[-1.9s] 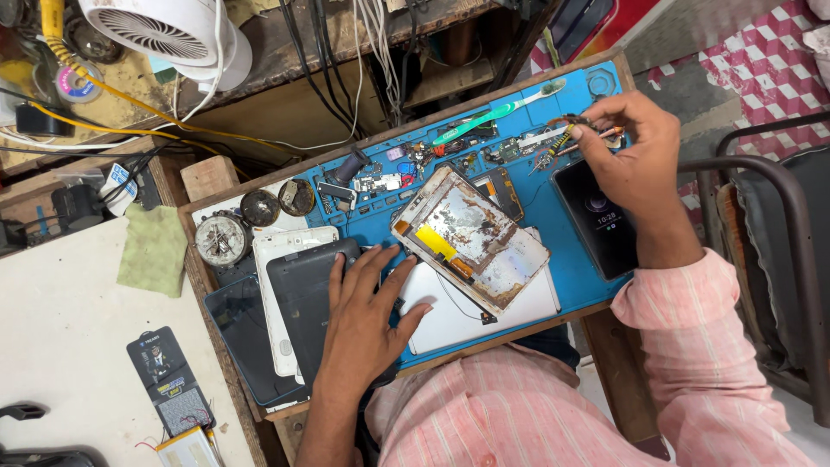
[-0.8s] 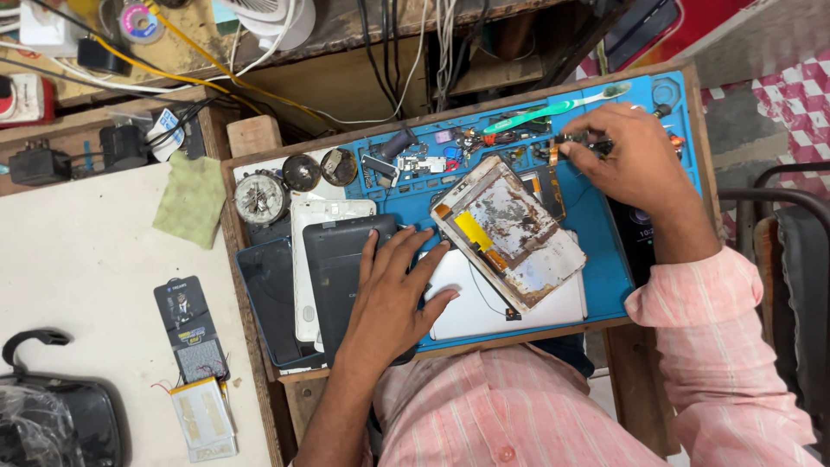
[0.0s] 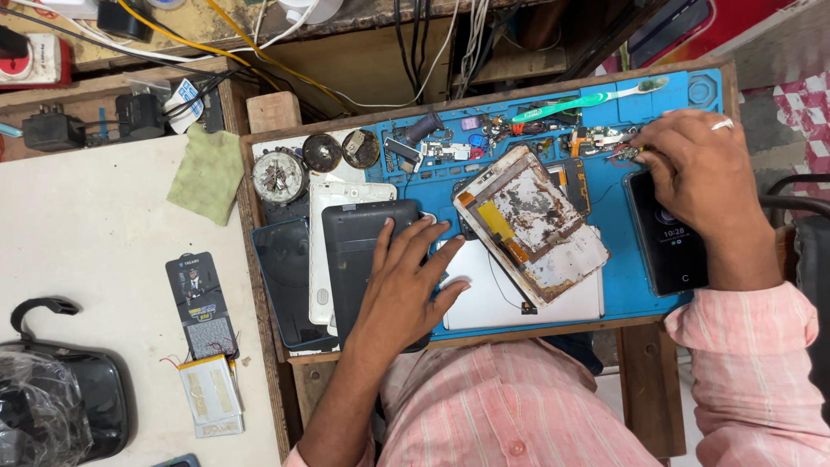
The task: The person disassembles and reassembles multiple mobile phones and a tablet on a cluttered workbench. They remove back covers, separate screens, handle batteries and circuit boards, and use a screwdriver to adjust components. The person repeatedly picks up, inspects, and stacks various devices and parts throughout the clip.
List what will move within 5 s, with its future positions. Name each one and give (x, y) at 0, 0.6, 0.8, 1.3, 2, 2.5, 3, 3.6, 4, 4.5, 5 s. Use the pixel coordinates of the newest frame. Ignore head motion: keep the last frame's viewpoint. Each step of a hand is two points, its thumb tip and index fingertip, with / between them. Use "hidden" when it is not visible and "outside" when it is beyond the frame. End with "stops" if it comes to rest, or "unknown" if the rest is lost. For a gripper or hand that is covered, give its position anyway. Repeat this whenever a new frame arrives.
corroded phone frame with yellow tape: (529, 227) (529, 227) (529, 227) (529, 227) (529, 227) (529, 227) (529, 227) (529, 227) (529, 227) (520, 230) (523, 251)
yellow-handled screwdriver: hidden (715, 134) (740, 142) hidden hidden (731, 120) (714, 128) (695, 137) stops
small circuit board with flex cable: (628, 152) (688, 120) (762, 104) (666, 121) hidden hidden hidden hidden hidden hidden hidden
left hand: (467, 284)/(459, 240) (469, 282)/(463, 241) (468, 282)/(461, 241) (469, 282)/(461, 241) (466, 284)/(458, 242) (466, 284)/(458, 242) (464, 286)/(458, 244) (488, 253)/(463, 194) (470, 247)/(443, 195) (490, 217)/(471, 162) (493, 233)/(494, 187)
right hand: (641, 153)/(644, 146) (695, 125)/(695, 110) (765, 116)/(762, 97) (678, 124)/(673, 108) (641, 140)/(645, 125) (640, 146)/(652, 139) (663, 145)/(670, 140) (590, 204)/(588, 193) (607, 210)/(620, 184) (520, 170)/(513, 162) (547, 191)/(546, 182)

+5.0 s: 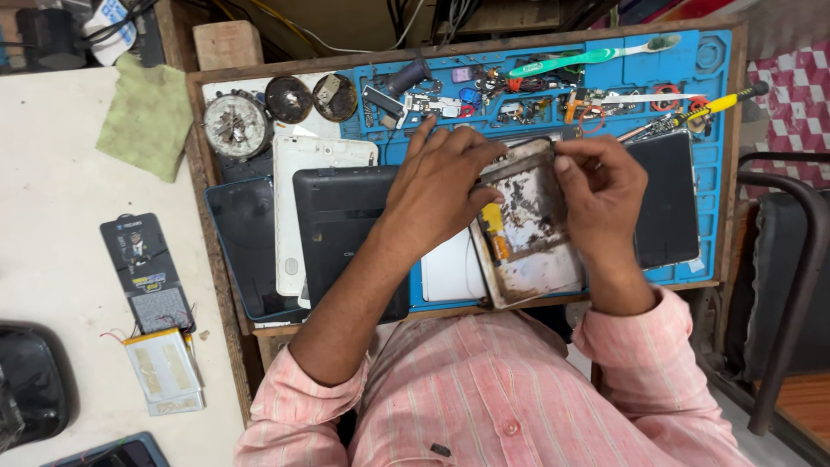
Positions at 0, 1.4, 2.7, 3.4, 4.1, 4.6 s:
corroded phone frame with yellow tape: (529, 223) (526, 244) stops
left hand: (496, 200)/(501, 149) (501, 210)/(502, 168) stops
right hand: (558, 157)/(559, 147) (525, 182)/(525, 173) (521, 180)/(524, 170) stops

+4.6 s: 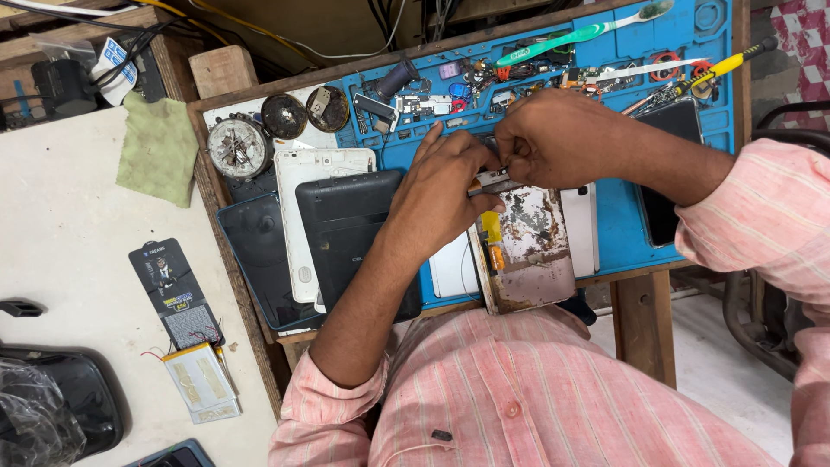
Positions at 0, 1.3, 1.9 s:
right hand: (519, 168)/(513, 160) (502, 173)/(508, 165) (500, 174)/(511, 159)

